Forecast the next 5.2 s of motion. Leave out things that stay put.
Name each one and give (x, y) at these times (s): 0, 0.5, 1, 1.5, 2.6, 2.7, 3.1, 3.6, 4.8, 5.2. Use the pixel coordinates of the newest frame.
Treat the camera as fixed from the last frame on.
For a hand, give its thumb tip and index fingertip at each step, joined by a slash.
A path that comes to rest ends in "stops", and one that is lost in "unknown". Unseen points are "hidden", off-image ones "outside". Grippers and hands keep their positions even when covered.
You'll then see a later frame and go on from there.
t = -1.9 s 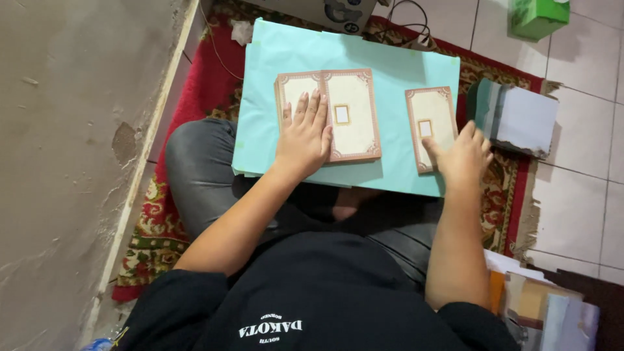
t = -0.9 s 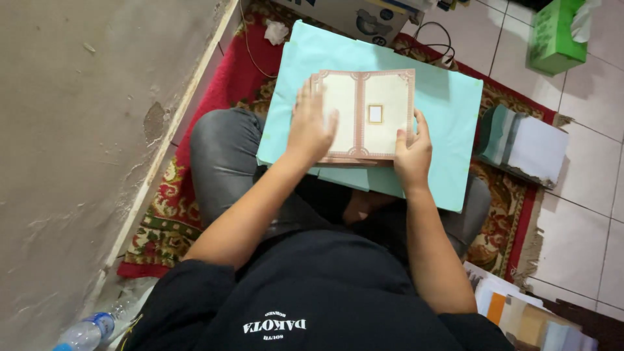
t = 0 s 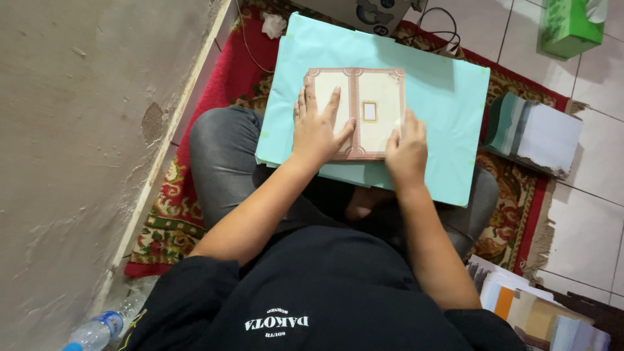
stack of cream cards with brown borders: (354, 116) (354, 116) (354, 116) (354, 116) (354, 116) (354, 116) (354, 116) (355, 112) (361, 171) (398, 163)
left hand: (355, 122)/(338, 90) (339, 113)/(339, 88) (339, 117)/(338, 90) (363, 107)/(360, 79) (345, 115)/(343, 88) (345, 115)/(342, 88) (343, 116)/(343, 88) (342, 113)/(342, 86) (359, 135)/(341, 125) (380, 261)/(406, 199)
right hand: (397, 132)/(407, 109) (358, 137)/(351, 107) (367, 109)/(374, 86) (370, 119)/(378, 92) (351, 115)/(350, 84) (349, 110)/(350, 78) (383, 123)/(406, 113) (386, 110)/(400, 115) (380, 191)/(372, 188) (424, 178)/(416, 180)

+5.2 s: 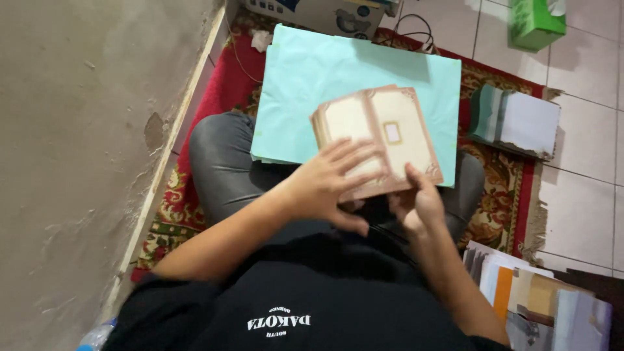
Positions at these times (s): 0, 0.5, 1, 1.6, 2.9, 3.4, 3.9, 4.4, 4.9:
stack of cream cards with brown borders: (376, 142) (368, 127) (392, 94) (380, 83) (358, 103) (352, 129) (381, 109) (376, 114) (377, 109)
left hand: (369, 236)/(386, 173) (364, 146)/(369, 137) (354, 95)/(348, 80) (354, 96)/(362, 67) (323, 126)/(325, 110) (317, 138)/(298, 115) (325, 124)/(323, 94) (331, 127)/(334, 70) (335, 117)/(335, 98)
right hand: (407, 163)/(402, 166) (473, 141)/(407, 130) (396, 124)/(412, 103) (389, 116)/(407, 76) (387, 130)/(392, 126) (394, 150)/(393, 139) (392, 144)/(409, 119) (397, 137)/(417, 101) (395, 132)/(406, 116)

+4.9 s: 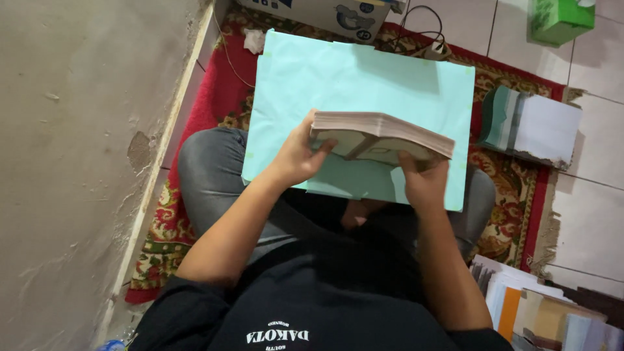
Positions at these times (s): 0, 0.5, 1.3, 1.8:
stack of cream cards with brown borders: (380, 137) (376, 144) (368, 149) (375, 129)
left hand: (334, 142)/(333, 123) (335, 148)/(335, 124) (341, 157)/(342, 123) (335, 145)/(336, 117)
right hand: (400, 153)/(412, 135) (392, 160)/(399, 144) (361, 176)/(370, 169) (388, 158)/(397, 148)

